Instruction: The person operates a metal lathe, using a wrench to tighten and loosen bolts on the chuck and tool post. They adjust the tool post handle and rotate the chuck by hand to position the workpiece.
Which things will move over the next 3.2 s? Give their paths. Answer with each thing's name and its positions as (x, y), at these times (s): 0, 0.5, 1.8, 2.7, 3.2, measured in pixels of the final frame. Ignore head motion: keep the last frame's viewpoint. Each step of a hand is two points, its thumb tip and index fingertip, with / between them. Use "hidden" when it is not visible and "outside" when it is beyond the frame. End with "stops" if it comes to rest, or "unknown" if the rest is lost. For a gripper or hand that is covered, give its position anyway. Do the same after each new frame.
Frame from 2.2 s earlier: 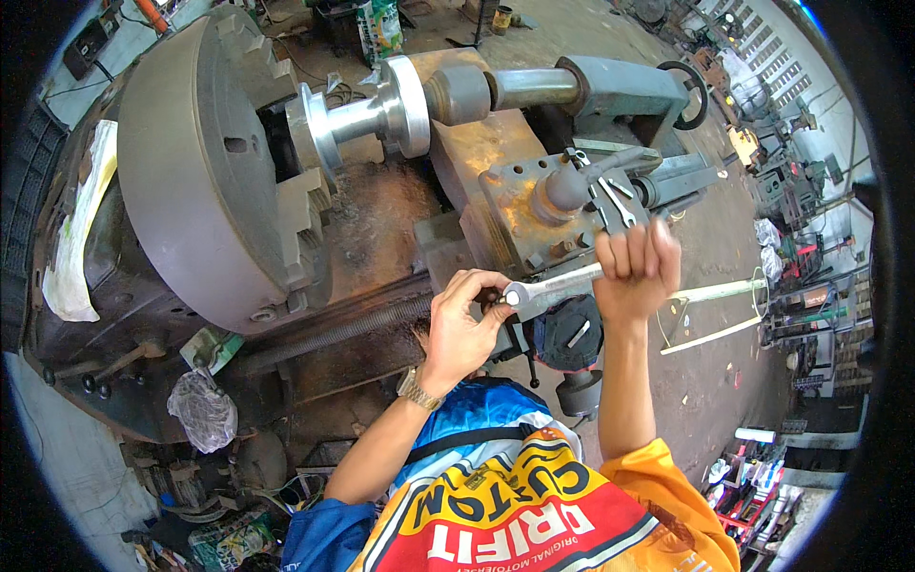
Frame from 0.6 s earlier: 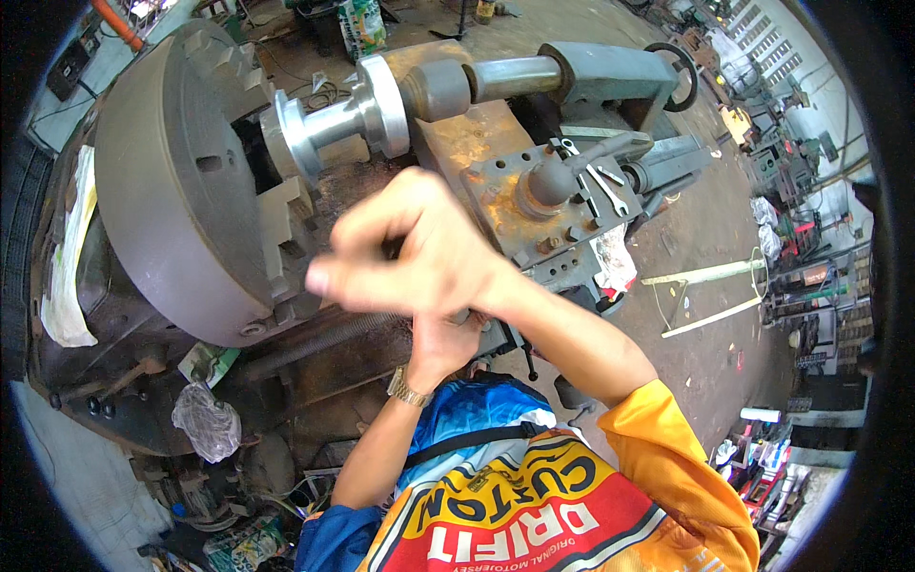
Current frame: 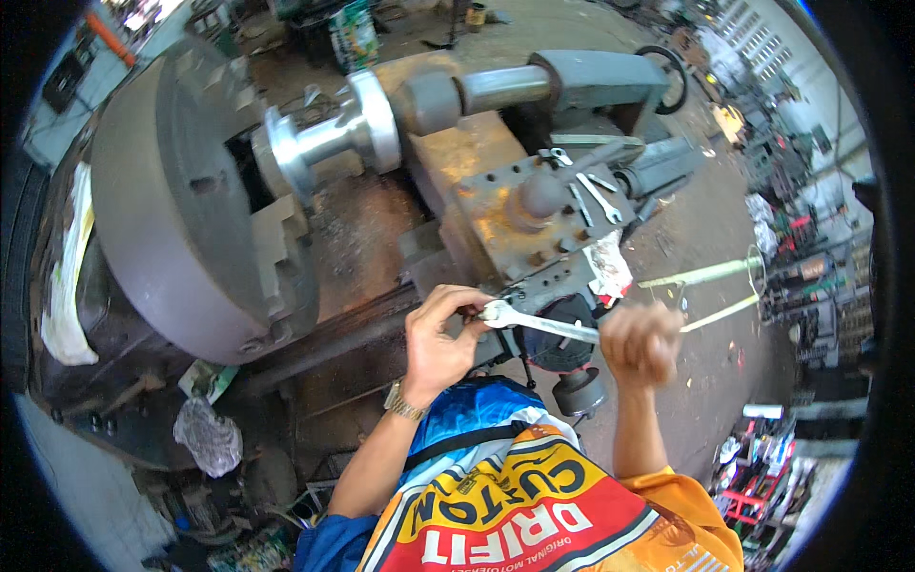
large silver combination wrench: (560, 329) (586, 280) (518, 240) (508, 236) (504, 240)
dark L-shaped hex key: (580, 204) (580, 204) (614, 210) (494, 339) (494, 352)
left hand: (486, 321)/(486, 300) (526, 319)/(514, 284) (521, 216)/(522, 236) (516, 205)/(522, 224) (514, 206)/(521, 225)
right hand: (645, 359)/(641, 377) (619, 194)/(607, 248) (631, 244)/(622, 236) (525, 360)/(523, 365) (495, 382)/(501, 371)

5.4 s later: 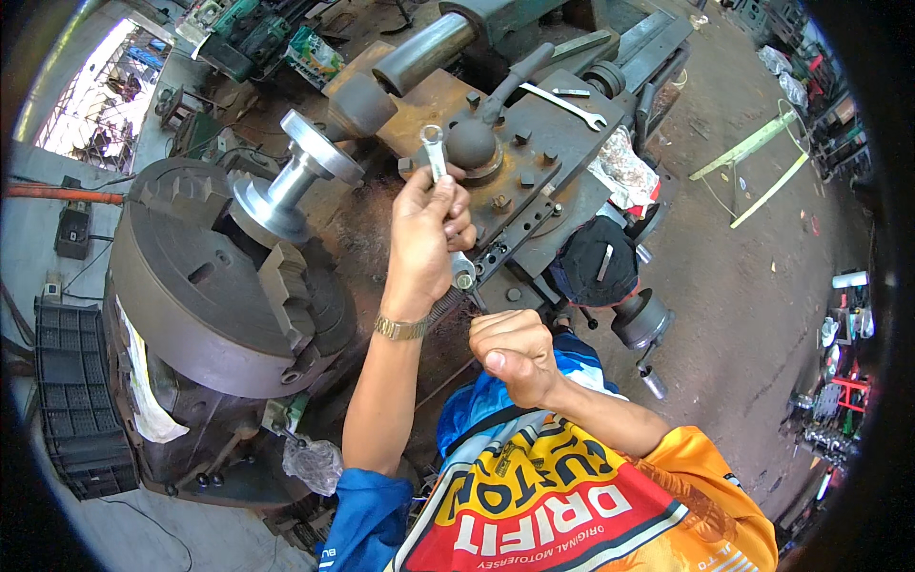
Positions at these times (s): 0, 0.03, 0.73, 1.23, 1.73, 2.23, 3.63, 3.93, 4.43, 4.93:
large silver combination wrench: (448, 209) (449, 209) (446, 210) (442, 216) (407, 219) (427, 215) (445, 209) (441, 211) (393, 267) (490, 376)
left hand: (451, 176)/(461, 177) (451, 176)/(462, 177) (442, 179)/(462, 181) (433, 188)/(450, 186) (389, 186)/(411, 182) (411, 183)/(429, 183) (445, 177)/(461, 184) (438, 180)/(455, 184) (361, 261)/(371, 258) (512, 393)/(496, 394)
right hand: (481, 363)/(503, 367) (481, 363)/(504, 367) (479, 366)/(504, 366) (477, 370)/(500, 373) (481, 371)/(504, 371) (485, 364)/(509, 364) (479, 370)/(494, 370) (479, 369)/(493, 370) (490, 374)/(509, 372) (499, 412)/(519, 404)

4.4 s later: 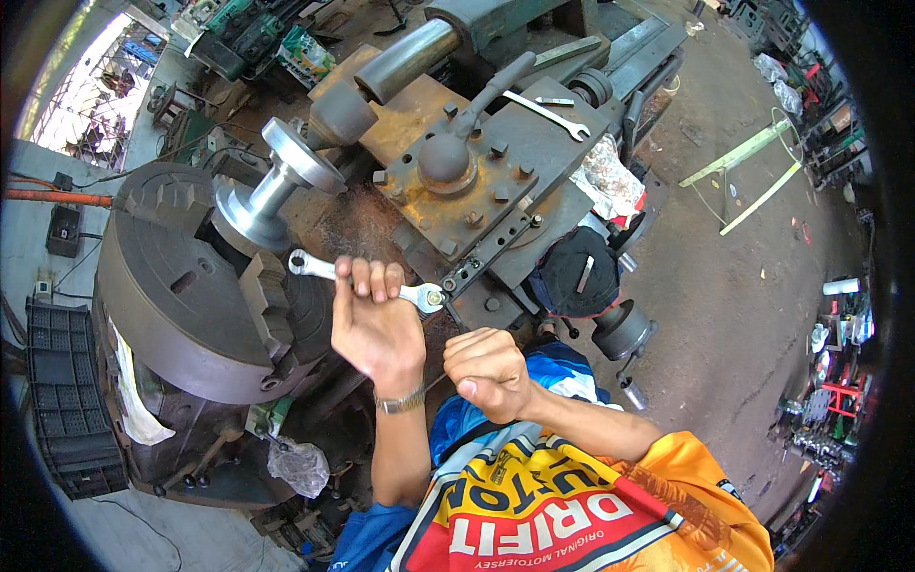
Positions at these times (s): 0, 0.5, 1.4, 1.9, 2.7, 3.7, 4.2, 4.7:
large silver combination wrench: (366, 280) (462, 389) (353, 375) (355, 352) (368, 335) (376, 329) (371, 319) (374, 328)
left hand: (335, 274)/(345, 272) (483, 407)/(468, 407) (265, 405)/(335, 397) (299, 409)/(338, 399) (286, 374)/(320, 384) (297, 367)/(324, 380) (292, 341)/(313, 355) (300, 354)/(321, 367)
right hand: (457, 390)/(479, 387) (471, 424)/(492, 416) (483, 321)/(503, 345) (475, 365)/(501, 363) stops

